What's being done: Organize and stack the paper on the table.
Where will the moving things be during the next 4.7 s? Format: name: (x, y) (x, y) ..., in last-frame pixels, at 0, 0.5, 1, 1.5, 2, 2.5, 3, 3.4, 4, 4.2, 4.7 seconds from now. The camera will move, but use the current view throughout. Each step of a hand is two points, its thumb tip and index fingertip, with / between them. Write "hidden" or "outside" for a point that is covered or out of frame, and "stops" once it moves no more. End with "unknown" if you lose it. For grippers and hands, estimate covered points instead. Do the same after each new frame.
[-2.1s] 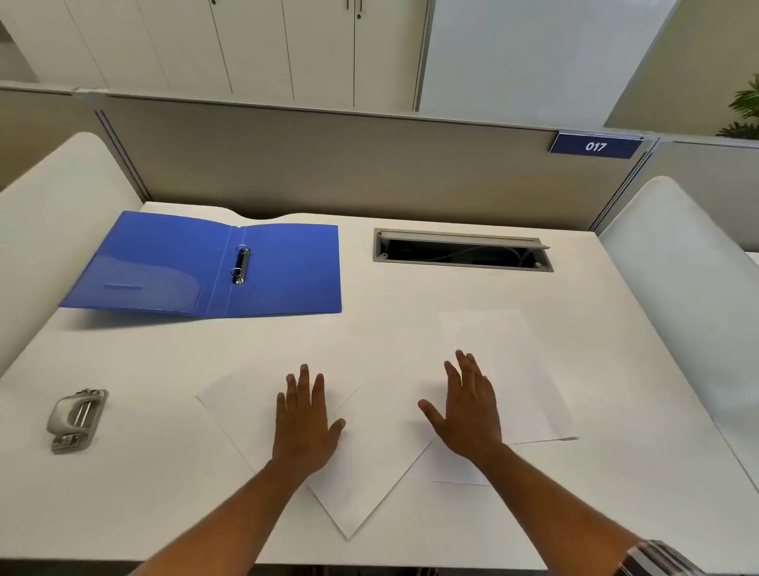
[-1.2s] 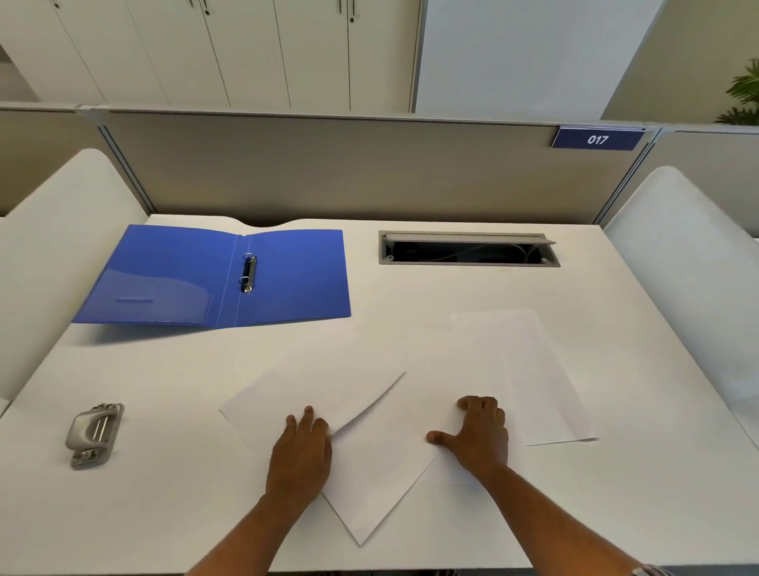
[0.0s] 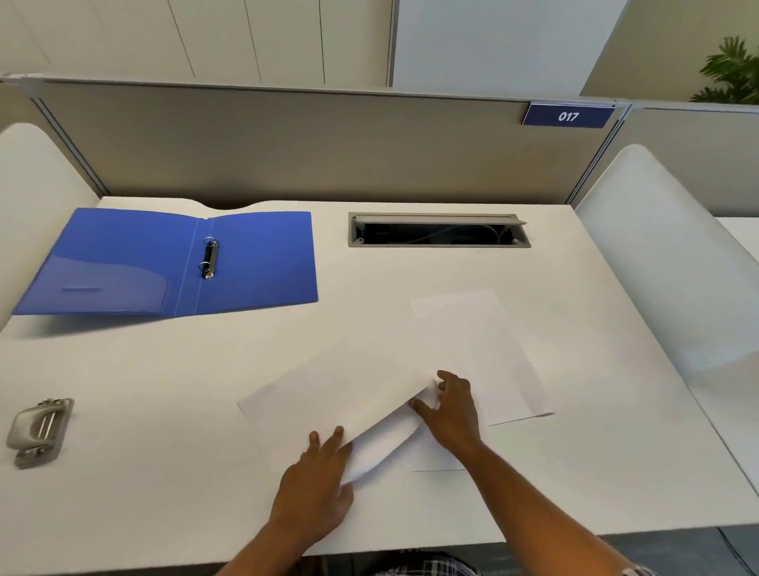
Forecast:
stack of white paper sheets: (368, 410) (391, 410) (399, 406) (376, 399) (355, 403) (372, 374) (361, 381) (355, 323) (358, 347) (359, 353) (340, 396)
left hand: (348, 487)/(349, 450) (355, 442)/(374, 395) (403, 430)/(395, 399) (411, 439)/(378, 388) (310, 389)/(297, 381) (316, 373)/(319, 357) (308, 350)/(303, 337) (291, 334)/(281, 324) (314, 366)/(304, 355) (309, 374)/(304, 365) (293, 400)/(289, 394)
right hand: (414, 401)/(443, 376) (435, 424)/(492, 394) (441, 414)/(446, 400) (408, 408)/(419, 393) (410, 413)/(413, 392) (411, 375)/(421, 361) (404, 355)/(415, 333) (402, 322)/(412, 308) (399, 358)/(399, 347) (405, 354)/(404, 351) (431, 409)/(442, 383)

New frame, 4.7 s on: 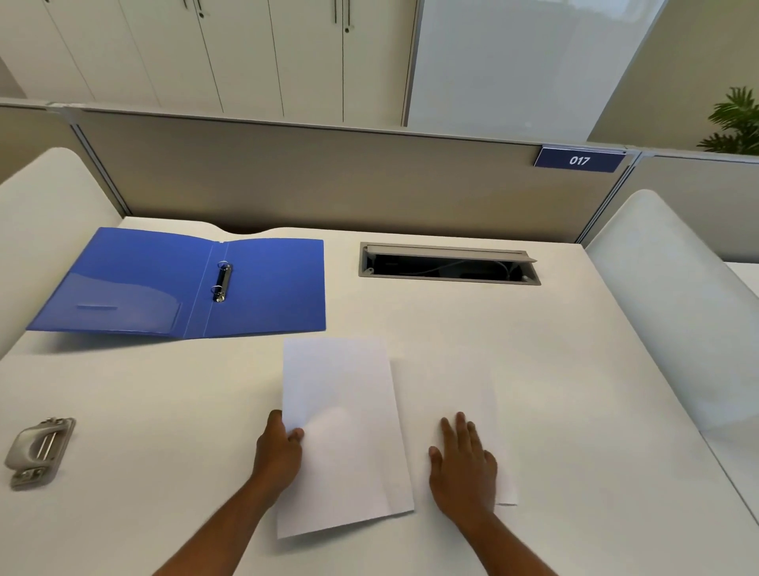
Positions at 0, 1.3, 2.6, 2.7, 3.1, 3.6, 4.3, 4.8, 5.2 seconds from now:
stack of white paper sheets: (343, 431) (374, 430) (367, 384) (367, 384) (367, 391) (351, 405) (370, 367) (368, 402) (373, 407)
left hand: (295, 433)/(291, 426) (328, 404)/(327, 396) (312, 374)/(301, 361) (312, 380)/(299, 367) (317, 400)/(311, 391) (326, 367)/(332, 362) (289, 384)/(283, 371) (291, 423)/(284, 410) (306, 416)/(298, 397)
right hand: (436, 450)/(448, 423) (419, 441)/(422, 414) (419, 382)/(422, 366) (415, 385)/(422, 368) (413, 399)/(417, 383) (423, 375)/(429, 336) (443, 377)/(448, 370) (431, 410)/(433, 397) (438, 410)/(455, 395)

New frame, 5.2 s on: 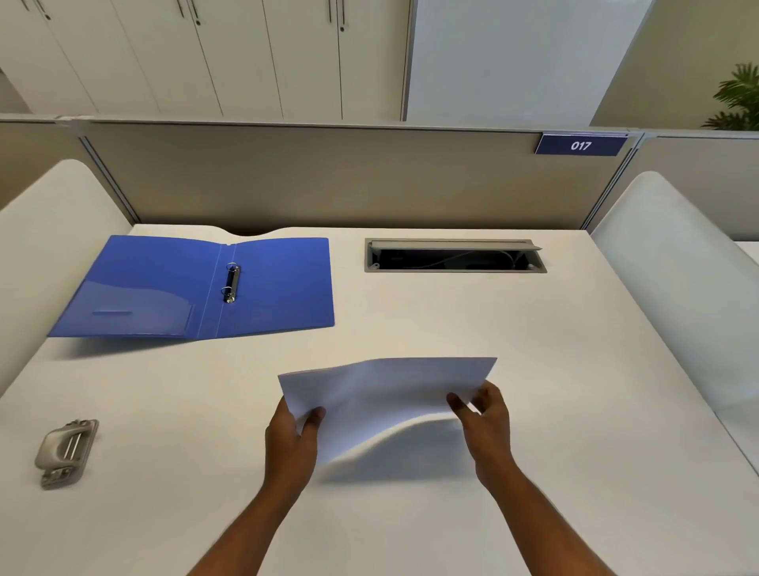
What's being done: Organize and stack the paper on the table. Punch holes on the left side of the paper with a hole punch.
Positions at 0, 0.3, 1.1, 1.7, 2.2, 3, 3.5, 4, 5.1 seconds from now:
stack of white paper sheets: (384, 397) (381, 370) (387, 354) (387, 388) (378, 400) (379, 436) (375, 433) (376, 433) (407, 440)
grey metal hole punch: (66, 451) (66, 451) (66, 451) (66, 451) (66, 451) (66, 451) (61, 448) (88, 443) (316, 436)
left hand: (319, 407)/(311, 390) (333, 401)/(320, 385) (327, 368)/(326, 356) (335, 409)/(337, 391) (322, 405)/(326, 398) (231, 416)/(226, 412) (101, 445)/(78, 433) (114, 428)/(91, 435) (321, 427)/(321, 413)
right hand: (449, 398)/(464, 383) (436, 389)/(439, 375) (436, 357)/(437, 350) (429, 405)/(425, 396) (417, 410)/(416, 402) (417, 438)/(414, 435) (413, 434)/(412, 432) (413, 435)/(412, 433) (444, 444)/(441, 439)

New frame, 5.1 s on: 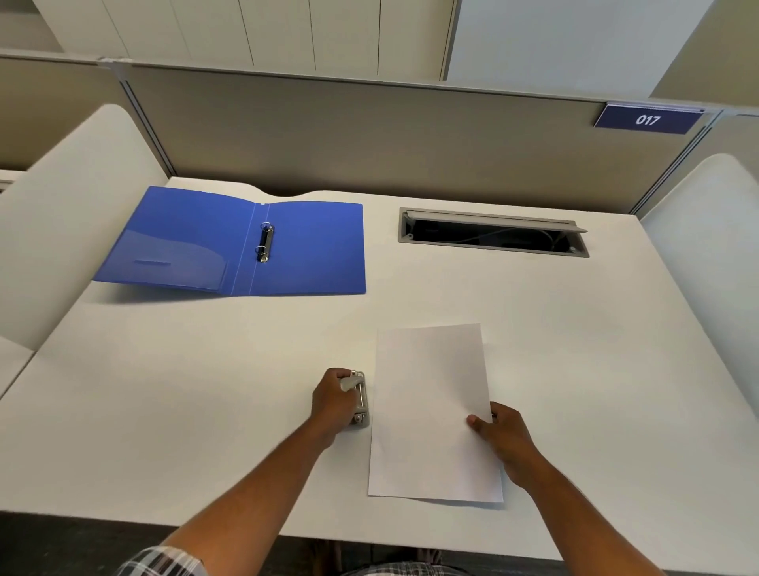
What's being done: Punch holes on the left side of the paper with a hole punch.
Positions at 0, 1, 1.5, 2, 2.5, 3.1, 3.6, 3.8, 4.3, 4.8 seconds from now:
stack of white paper sheets: (433, 411) (429, 409) (426, 410) (422, 410) (413, 408) stops
left hand: (351, 391)/(351, 377) (353, 398)/(336, 395) (355, 398)/(338, 396) (355, 398)/(338, 398) (354, 397)/(343, 400) (356, 398)/(345, 402) (355, 398)/(343, 399) (356, 398)/(341, 398) stops
right hand: (470, 419)/(467, 414) (465, 417)/(461, 411) (463, 418)/(460, 411) (459, 418)/(456, 412) (450, 415)/(446, 409) stops

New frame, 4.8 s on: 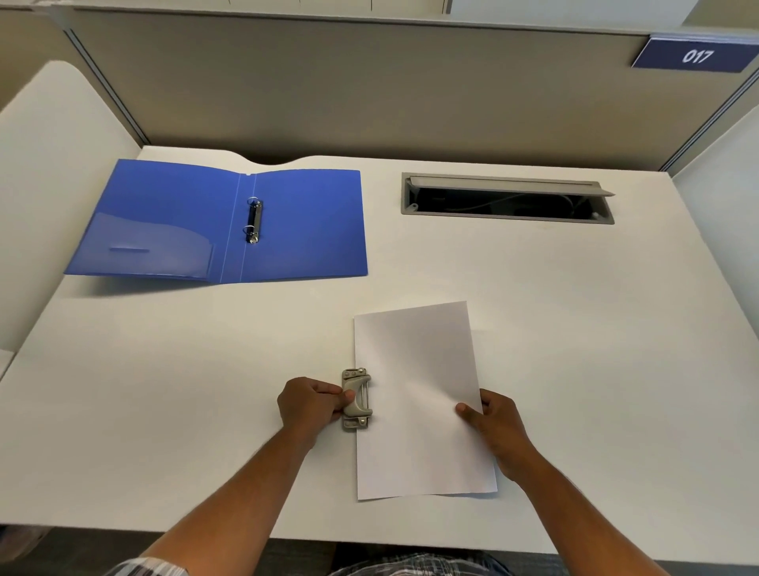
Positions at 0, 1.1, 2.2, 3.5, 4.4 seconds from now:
stack of white paper sheets: (419, 400) (417, 400) (462, 394) (491, 394) (491, 394)
grey metal hole punch: (356, 399) (355, 394) (356, 396) (373, 394) (229, 387)
left hand: (356, 397)/(340, 395) (361, 391)/(347, 405) (359, 393)/(348, 405) (370, 393)/(356, 410) (214, 392)/(203, 396)
right hand: (458, 408)/(456, 400) (457, 408)/(455, 405) (503, 405)/(501, 401) (389, 407)/(393, 395) (218, 417)/(221, 401)

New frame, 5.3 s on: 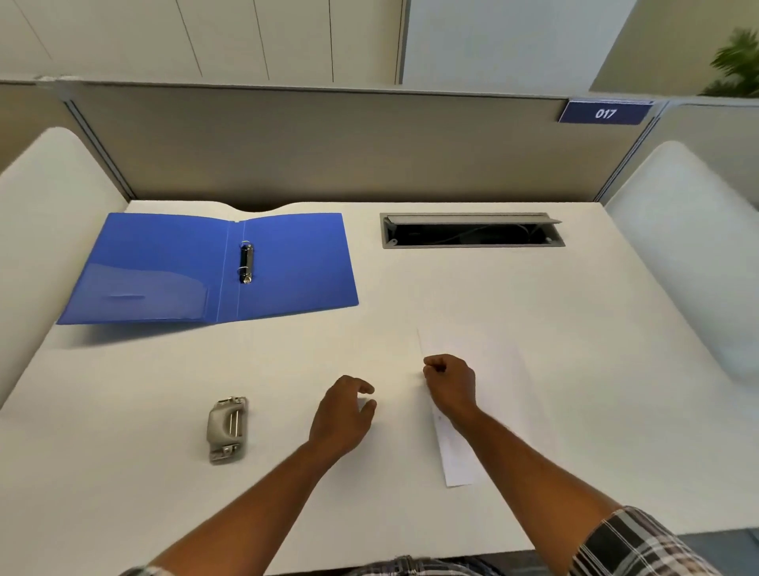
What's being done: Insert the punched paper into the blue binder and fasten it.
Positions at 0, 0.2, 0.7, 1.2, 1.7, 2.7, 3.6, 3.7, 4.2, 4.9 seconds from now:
stack of white paper sheets: (489, 401) (489, 401) (487, 401) (491, 378) (488, 339) (517, 316) (517, 304) stops
left hand: (371, 402)/(371, 390) (428, 415)/(429, 386) (442, 433)/(441, 389) (436, 381)/(419, 359) (441, 351)/(444, 341) (479, 325)/(480, 323) (476, 319)/(483, 322) (477, 324)/(481, 323) (438, 343)/(436, 337) (234, 310)/(212, 321)
right hand: (433, 372)/(426, 363) (484, 374)/(483, 364) (516, 380)/(530, 376) (530, 376)/(526, 362) (526, 362)/(525, 349) (555, 326)/(554, 324) (559, 316)/(567, 309) (551, 318)/(556, 311) (492, 341)/(488, 332) (363, 305)/(378, 296)

